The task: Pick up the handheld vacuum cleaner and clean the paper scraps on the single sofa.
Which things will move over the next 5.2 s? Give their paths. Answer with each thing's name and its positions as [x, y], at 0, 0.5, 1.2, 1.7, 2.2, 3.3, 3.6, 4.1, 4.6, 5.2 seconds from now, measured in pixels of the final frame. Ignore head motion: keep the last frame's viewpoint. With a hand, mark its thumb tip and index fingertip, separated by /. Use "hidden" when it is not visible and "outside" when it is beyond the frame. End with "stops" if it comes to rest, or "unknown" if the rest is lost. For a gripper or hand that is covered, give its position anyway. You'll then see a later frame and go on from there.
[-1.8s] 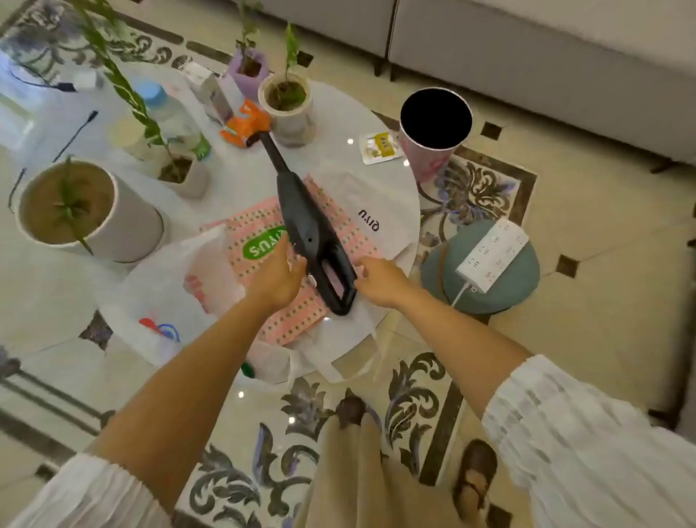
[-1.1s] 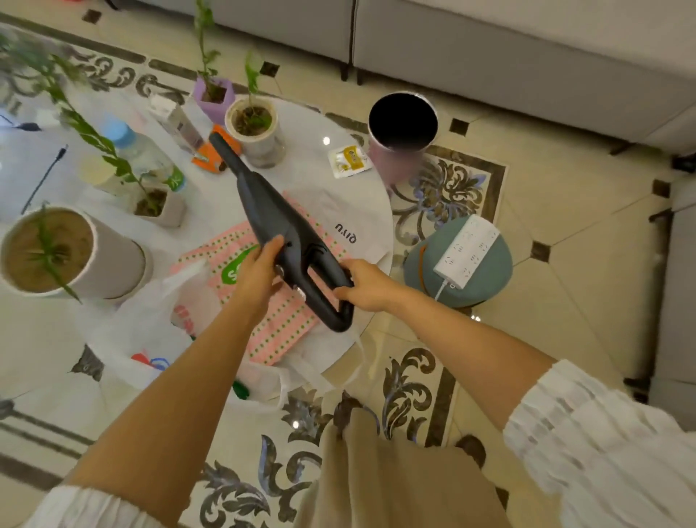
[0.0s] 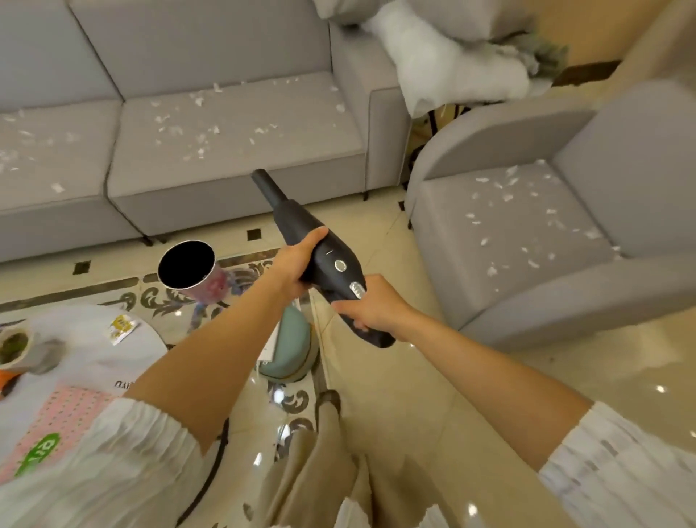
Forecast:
black handheld vacuum cleaner: [323, 259] [402, 210] [476, 255] [454, 271] [450, 281] [460, 283] [466, 287] [470, 289] [467, 273] [468, 258]
left hand: [331, 230]/[322, 247] [406, 196]/[399, 209] [472, 250]/[470, 264] [451, 266]/[450, 279] [443, 276]/[441, 286] [455, 276]/[453, 287] [458, 280]/[457, 292] [445, 293]/[452, 301] [440, 280]/[442, 286] [443, 260]/[442, 273]
right hand: [335, 309]/[341, 303] [404, 216]/[393, 231] [478, 262]/[467, 264] [451, 275]/[439, 276] [446, 285]/[434, 285] [459, 287]/[441, 288] [467, 292]/[446, 292] [475, 291]/[453, 293] [464, 272]/[448, 276] [465, 254]/[450, 258]

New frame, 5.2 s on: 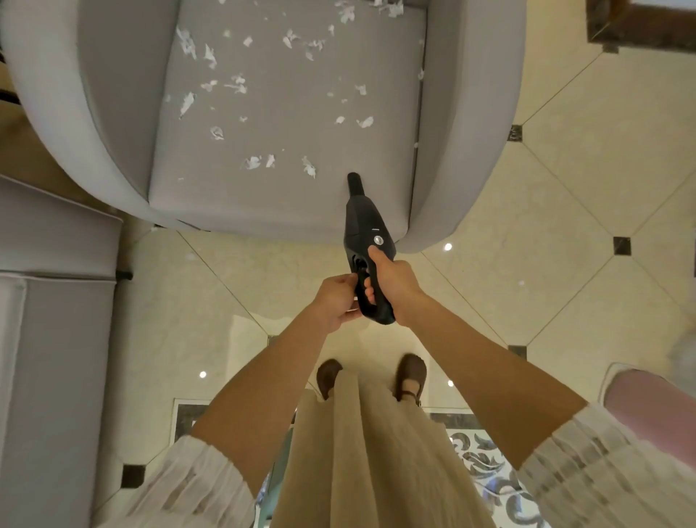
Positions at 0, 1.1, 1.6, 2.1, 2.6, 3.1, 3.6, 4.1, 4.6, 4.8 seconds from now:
black handheld vacuum cleaner: [369, 242] [395, 204] [409, 230] [412, 189] [400, 209] [393, 148] [389, 149] [391, 102] [399, 134] [403, 118]
left hand: [353, 278]/[368, 284] [373, 237]/[384, 243] [384, 264]/[396, 269] [386, 224]/[399, 226] [380, 240]/[394, 247] [373, 181]/[386, 183] [365, 182]/[376, 184] [367, 131]/[378, 137] [378, 139]/[389, 151] [382, 131]/[392, 139]
right hand: [370, 251]/[363, 273] [395, 208]/[386, 227] [409, 236]/[393, 258] [410, 192]/[398, 216] [400, 218]/[388, 239] [392, 152]/[383, 174] [387, 155]/[375, 174] [386, 109]/[378, 127] [399, 144]/[384, 167] [400, 125]/[386, 147]

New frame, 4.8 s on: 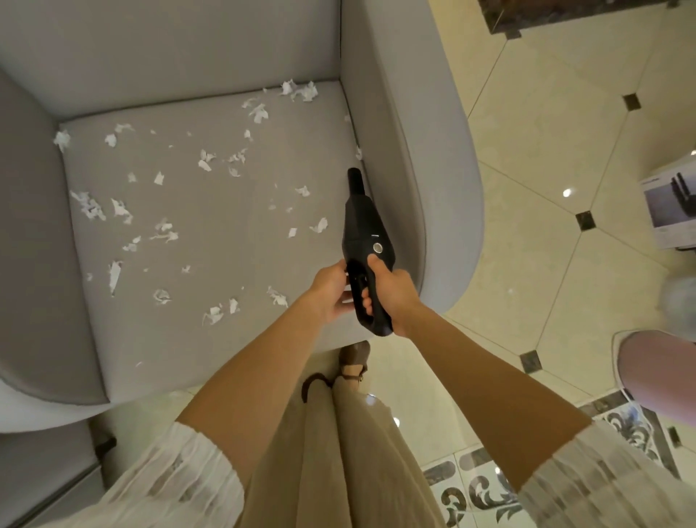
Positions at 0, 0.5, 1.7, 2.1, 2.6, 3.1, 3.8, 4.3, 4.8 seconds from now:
black handheld vacuum cleaner: [368, 246] [365, 231] [360, 212] [345, 199] [330, 168] [334, 190] [321, 153] [306, 149] [307, 149]
left hand: [349, 263]/[364, 270] [346, 255]/[363, 253] [342, 240]/[353, 231] [338, 242]/[353, 238] [328, 212]/[339, 205] [333, 236]/[345, 230] [327, 198]/[339, 189] [313, 196]/[324, 186] [311, 193]/[322, 183]
right hand: [369, 260]/[361, 282] [366, 244]/[359, 265] [362, 224]/[354, 248] [348, 212]/[343, 237] [332, 177]/[327, 205] [338, 203]/[335, 228] [325, 159]/[325, 188] [307, 151]/[311, 179] [307, 148]/[309, 179]

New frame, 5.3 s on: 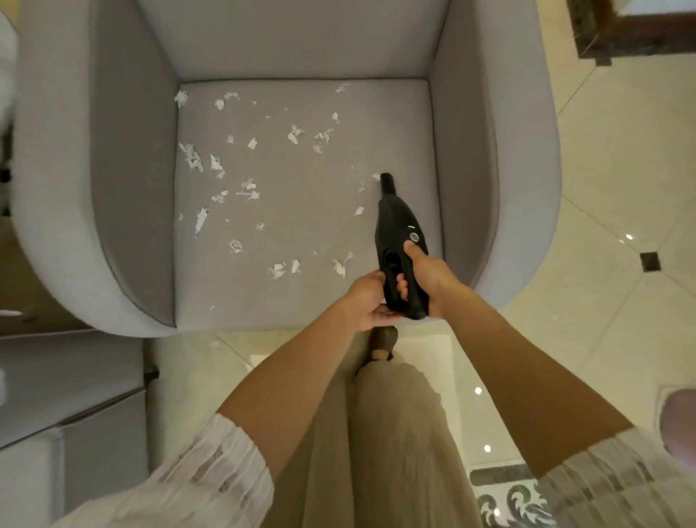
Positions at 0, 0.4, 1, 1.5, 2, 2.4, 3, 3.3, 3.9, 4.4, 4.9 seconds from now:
black handheld vacuum cleaner: [399, 240] [394, 301] [401, 305] [413, 348] [420, 318] [435, 397] [419, 361] [438, 396] [413, 344] [413, 367] [379, 306]
left hand: [390, 280]/[405, 277] [382, 344]/[397, 343] [390, 347]/[405, 346] [405, 391]/[422, 387] [403, 353]/[421, 345] [422, 436]/[440, 434] [406, 399]/[420, 388] [429, 432]/[427, 413] [397, 374]/[401, 359] [403, 394]/[409, 386] [363, 328]/[376, 334]
right hand: [403, 246]/[393, 271] [396, 311]/[384, 331] [403, 315]/[394, 338] [418, 362]/[409, 385] [428, 325]/[417, 350] [448, 414]/[439, 445] [431, 372]/[422, 398] [466, 414]/[457, 445] [435, 352]/[420, 380] [440, 380]/[430, 408] [401, 317]/[384, 342]

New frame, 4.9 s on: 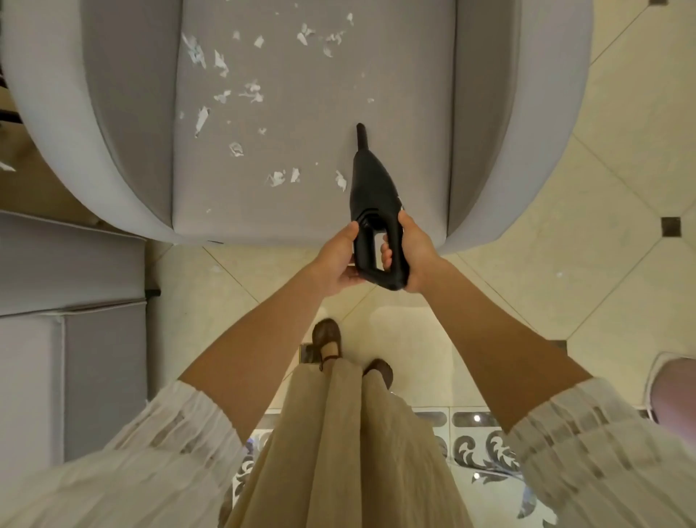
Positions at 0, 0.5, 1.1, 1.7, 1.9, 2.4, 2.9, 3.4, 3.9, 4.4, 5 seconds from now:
black handheld vacuum cleaner: [375, 202] [377, 242] [373, 160] [382, 199] [380, 171] [391, 140] [395, 127] [387, 80] [378, 72] [363, 24] [368, 21]
left hand: [356, 225]/[370, 238] [359, 270]/[381, 285] [352, 186]/[378, 200] [366, 232]/[384, 242] [365, 207]/[383, 213] [378, 176]/[394, 175] [382, 168]/[400, 164] [370, 114]/[385, 113] [361, 106]/[375, 113] [345, 62]/[364, 63] [349, 59]/[369, 59]
right hand: [397, 213]/[377, 238] [402, 255]/[377, 286] [393, 163]/[373, 195] [404, 205]/[386, 239] [397, 175]/[382, 210] [408, 140]/[395, 177] [415, 128]/[399, 166] [405, 80]/[389, 118] [399, 72]/[382, 104] [382, 26]/[363, 62] [385, 23]/[367, 60]

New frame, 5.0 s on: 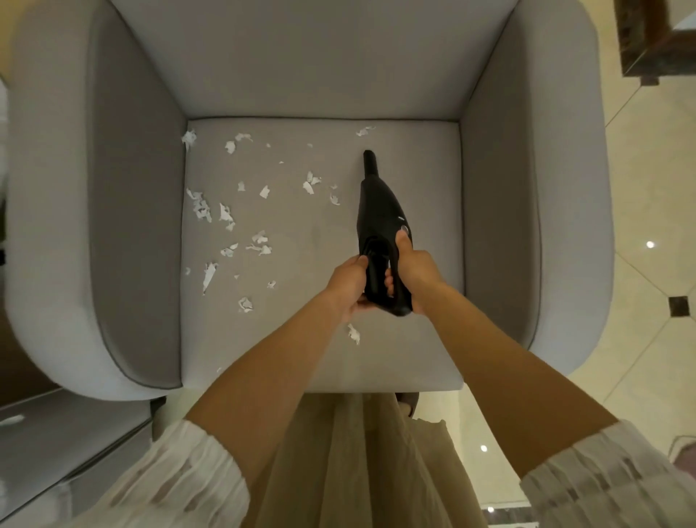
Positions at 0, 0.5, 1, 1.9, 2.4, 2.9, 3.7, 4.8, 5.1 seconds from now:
black handheld vacuum cleaner: [382, 226] [385, 220] [418, 313] [415, 393] [422, 459] [390, 509] [344, 486] [323, 498] outside
left hand: [364, 261]/[384, 261] [365, 250]/[383, 256] [395, 344]/[417, 347] [401, 424]/[421, 434] [410, 496]/[416, 476] outside/[383, 522] [334, 518]/[349, 510] outside/[329, 510] outside
right hand: [400, 232]/[383, 265] [404, 223]/[385, 255] [436, 322]/[413, 351] [431, 393]/[419, 430] [449, 474]/[429, 504] outside [362, 490]/[349, 522] [343, 505]/outside outside

